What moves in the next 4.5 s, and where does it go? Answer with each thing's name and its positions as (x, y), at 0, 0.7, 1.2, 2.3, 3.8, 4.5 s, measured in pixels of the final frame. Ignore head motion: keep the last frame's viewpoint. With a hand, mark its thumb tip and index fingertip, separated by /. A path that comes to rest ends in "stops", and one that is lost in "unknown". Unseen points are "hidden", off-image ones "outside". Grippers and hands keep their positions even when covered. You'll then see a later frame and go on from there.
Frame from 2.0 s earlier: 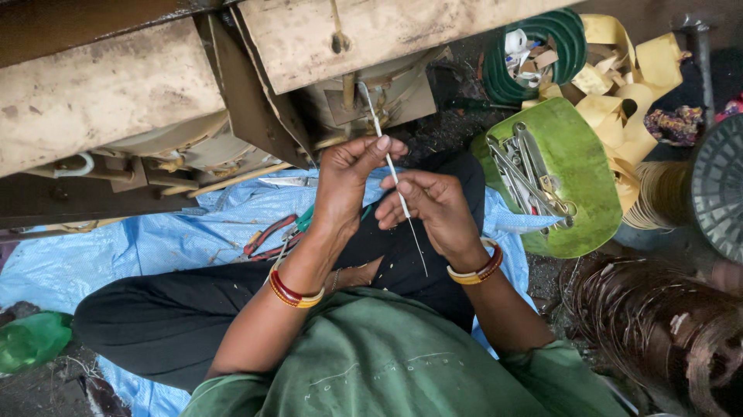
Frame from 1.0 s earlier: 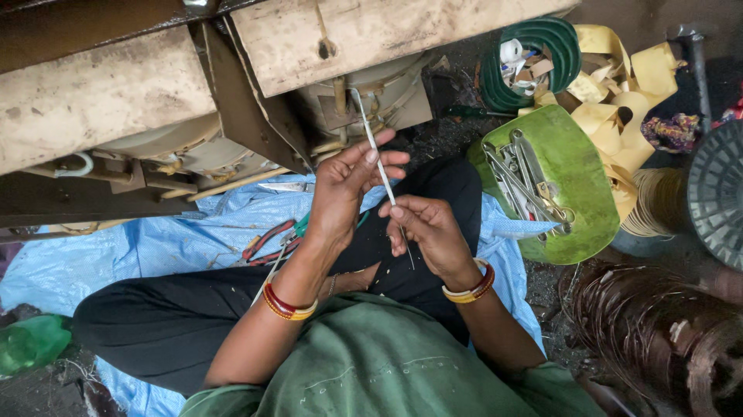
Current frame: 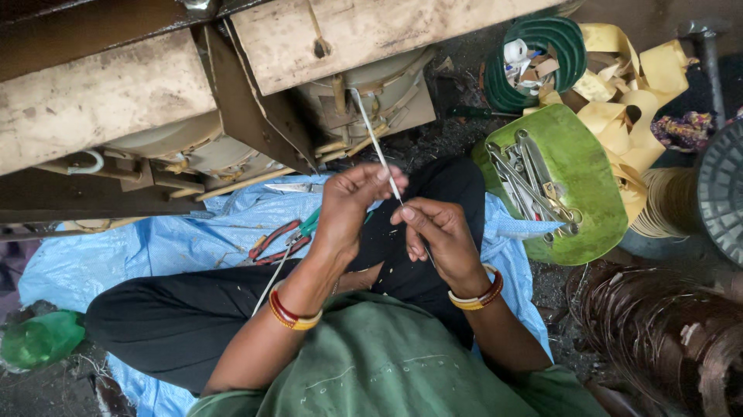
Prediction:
thin wire with white sleeve: (387, 168) (383, 167) (314, 86) (318, 81) (319, 74) (337, 60)
left hand: (386, 172)/(396, 171) (385, 166)/(398, 175) (294, 123)/(292, 119) (380, 155)/(344, 107) (352, 78)/(347, 60) (370, 65)/(370, 51)
right hand: (405, 211)/(395, 224) (427, 187)/(413, 186) (353, 85)/(353, 78) (366, 59)/(360, 46) (367, 60)/(366, 47) (386, 62)/(391, 52)

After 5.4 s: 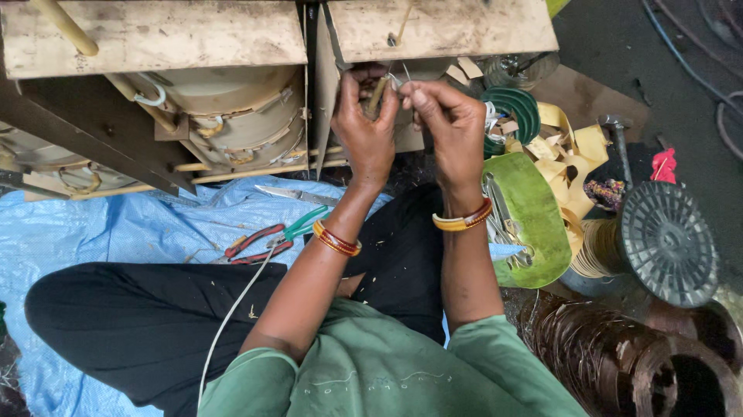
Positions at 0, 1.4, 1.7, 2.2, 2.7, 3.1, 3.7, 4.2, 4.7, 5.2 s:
thin wire with white sleeve: (395, 81) (390, 83) (386, 82) (388, 84) (391, 81) (403, 95) (388, 83) (386, 84) (392, 80) (398, 101)
left hand: (390, 84)/(378, 75) (377, 75)/(373, 76) (381, 94)/(370, 79) (380, 87)/(377, 78) (390, 86)/(375, 83) (394, 87)/(379, 79) (377, 78)/(380, 80) (378, 87)/(374, 79) (388, 84)/(385, 77) (392, 82)/(377, 80)
right hand: (414, 93)/(406, 86) (395, 86)/(395, 76) (395, 85)/(393, 77) (395, 89)/(390, 74) (409, 73)/(427, 54) (422, 106)/(414, 98) (390, 89)/(395, 72) (388, 92)/(391, 77) (401, 73)/(415, 72) (415, 129)/(433, 123)

